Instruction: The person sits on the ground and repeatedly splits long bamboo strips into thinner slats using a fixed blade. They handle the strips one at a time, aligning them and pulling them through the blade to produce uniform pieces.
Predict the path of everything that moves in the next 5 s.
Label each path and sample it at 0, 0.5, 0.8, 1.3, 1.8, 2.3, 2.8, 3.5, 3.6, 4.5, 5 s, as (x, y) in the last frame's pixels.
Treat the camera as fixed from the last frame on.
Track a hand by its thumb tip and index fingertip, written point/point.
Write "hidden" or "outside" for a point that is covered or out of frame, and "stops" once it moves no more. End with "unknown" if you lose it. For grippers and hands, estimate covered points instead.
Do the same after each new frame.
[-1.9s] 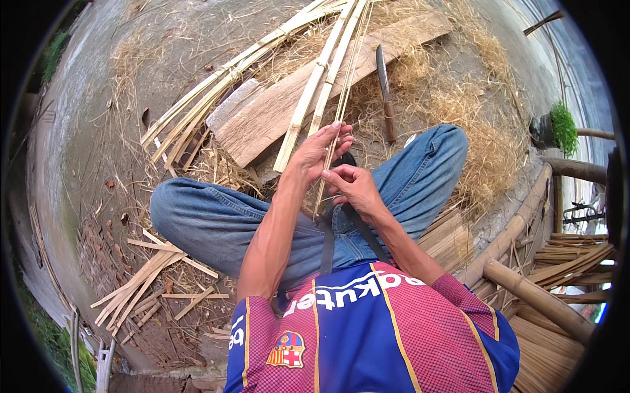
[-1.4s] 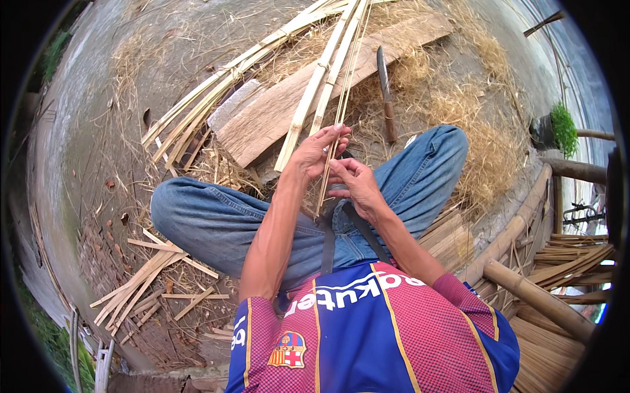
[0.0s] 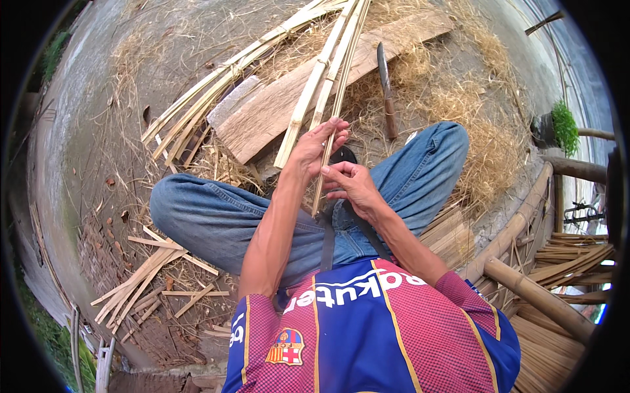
bundle of thin bamboo slats: (340, 98) (337, 100) (338, 99) (339, 97) (335, 90) (349, 97) (363, 104) (360, 108) (361, 108) (310, 95) (311, 84)
left hand: (332, 118)/(341, 123) (332, 114)/(342, 122) (333, 113)/(343, 123) (331, 113)/(345, 122) (327, 115)/(333, 128) (315, 175)/(329, 203) (340, 175)/(345, 195) (341, 178)/(346, 197) (341, 178)/(346, 197) (287, 134)/(289, 155) (282, 128)/(282, 148)
right hand: (326, 169)/(326, 173) (320, 189)/(331, 165) (313, 224)/(310, 185) (324, 194)/(333, 169) (326, 167)/(328, 194) (352, 88)/(341, 88) (364, 117)/(353, 117) (294, 195)/(294, 186) (300, 185)/(301, 179) (385, 120)/(386, 118) (367, 128)/(368, 125)

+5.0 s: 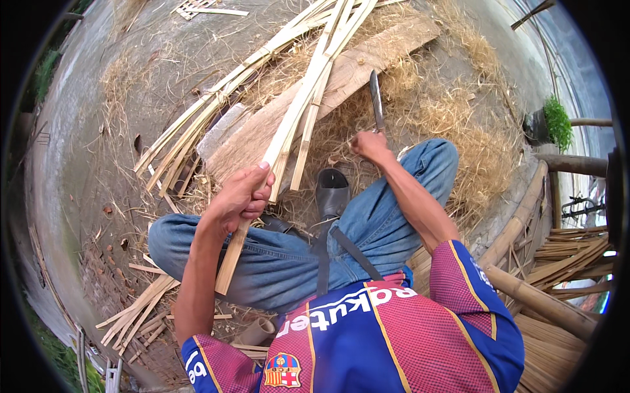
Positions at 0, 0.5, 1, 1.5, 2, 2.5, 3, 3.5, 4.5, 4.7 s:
bundle of thin bamboo slats: (293, 116) (294, 113) (307, 89) (307, 91) (301, 90) (298, 91) (299, 95) (297, 108) stops
thin bamboo tying strand: hidden (398, 101) (378, 88) (354, 112) (355, 130) (385, 151) (333, 139) (299, 166) (279, 164) (279, 162)
left hand: (267, 164)/(269, 184) (266, 166)/(269, 186) (269, 167)/(270, 186) (269, 162)/(272, 183) (266, 162)/(269, 182) (266, 162)/(270, 182) (268, 164)/(274, 182) (276, 171)/(286, 168) (281, 173)/(286, 180) (279, 170)/(285, 181)
right hand: (357, 146)/(357, 144) (393, 107)/(389, 109) (380, 88)/(381, 93) (355, 119)/(349, 121) (357, 134)/(353, 139) (386, 112)/(373, 111) (329, 133)/(320, 136) (290, 171)/(285, 174) (283, 170)/(280, 166) (287, 170)/(280, 167)

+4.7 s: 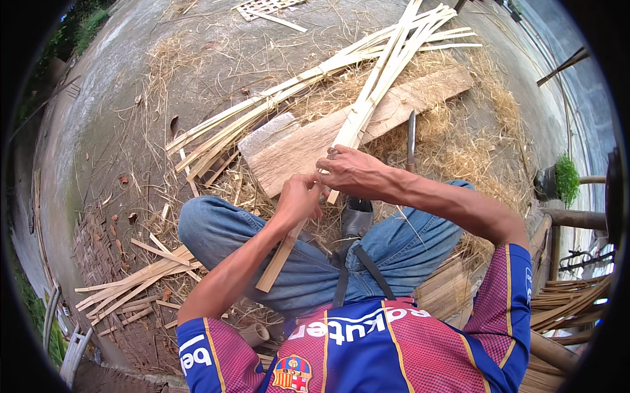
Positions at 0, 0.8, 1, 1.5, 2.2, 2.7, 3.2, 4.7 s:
bundle of thin bamboo slats: (351, 131) (345, 134) (352, 127) (349, 130) (352, 134) (359, 131) (357, 134) (366, 140)
thin bamboo tying strand: (323, 174) (321, 179) (323, 174) (315, 180) (322, 176) (330, 172) (329, 174) (337, 184)
left hand: (322, 181)/(323, 193) (323, 181)/(325, 179) (323, 181)/(325, 181) (325, 191)/(308, 171) (336, 182)/(321, 167) (328, 170)/(325, 168) (325, 169)/(322, 171) (347, 187)/(335, 185)
right hand: (330, 183)/(324, 178) (328, 183)/(335, 185) (321, 165)/(328, 169) (317, 191)/(327, 191) (334, 171)/(339, 170) (360, 121)/(366, 134) (360, 107)/(363, 110) (347, 177)/(347, 174)

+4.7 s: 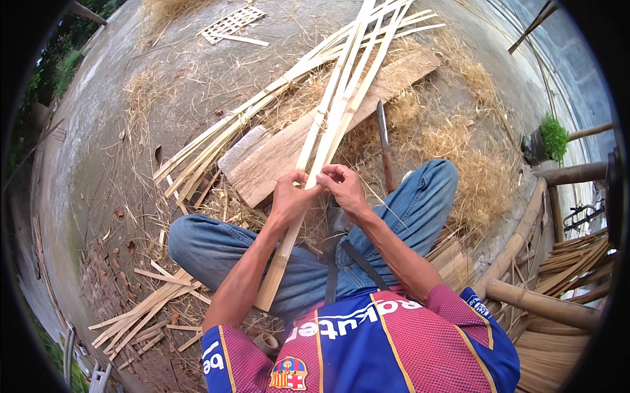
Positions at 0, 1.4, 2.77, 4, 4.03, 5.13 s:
bundle of thin bamboo slats: (332, 138) (342, 107) (310, 97) (332, 100) (329, 101) (329, 90)
thin bamboo tying strand: (312, 185) hidden (309, 105) (318, 133) (314, 134) hidden
left hand: (321, 186)/(310, 187) (304, 247)/(300, 234) (289, 172)/(298, 185) (298, 180)/(296, 167) (299, 181)/(297, 168) (211, 297)/(204, 302)
right hand: (320, 177)/(321, 174) (328, 117)/(322, 119) (322, 45)/(312, 51) (310, 166)/(307, 171) (308, 167)/(306, 173) (361, 155)/(347, 163)

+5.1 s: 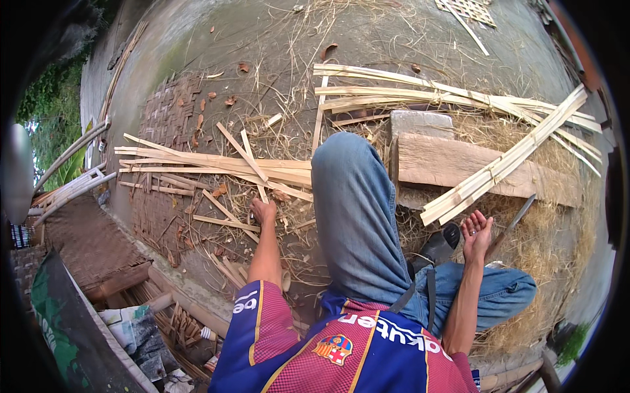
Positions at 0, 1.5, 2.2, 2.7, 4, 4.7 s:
bunch of long loose bamboo strips: (261, 169) (255, 187) (402, 114) (443, 110) (418, 104) (429, 99)
left hand: (269, 200)/(258, 199) (216, 194)/(234, 190) (227, 100)/(245, 95) (299, 64)/(333, 63) (299, 66)/(334, 68) (320, 52)/(349, 57)
right hand: (492, 217)/(476, 211) (310, 185)/(319, 182) unknown

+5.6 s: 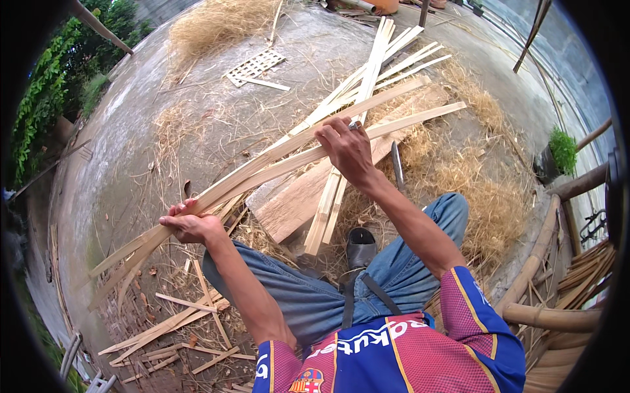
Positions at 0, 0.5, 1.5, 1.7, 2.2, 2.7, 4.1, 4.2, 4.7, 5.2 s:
bunch of long loose bamboo strips: (266, 163) (270, 163) (285, 194) (295, 191) (309, 120) (314, 152) (337, 187) (337, 183) (339, 181) (343, 178)
left hand: (159, 220)/(173, 208) (153, 221)/(169, 213) (378, 124)/(392, 117) (336, 233)/(339, 192) (201, 295)/(189, 284) (321, 193)/(302, 191) (330, 224)/(333, 230) (339, 230)/(330, 226) (329, 228)/(321, 220) (328, 227)/(334, 227)
right hand: (315, 137)/(321, 137) (449, 125)/(441, 126) (279, 186)/(258, 187) (335, 154)/(312, 162) (356, 69)/(330, 82) (398, 57)/(384, 64) (365, 196)/(361, 194) (364, 190)/(361, 190) (355, 199)/(353, 197) (355, 203)/(353, 197)

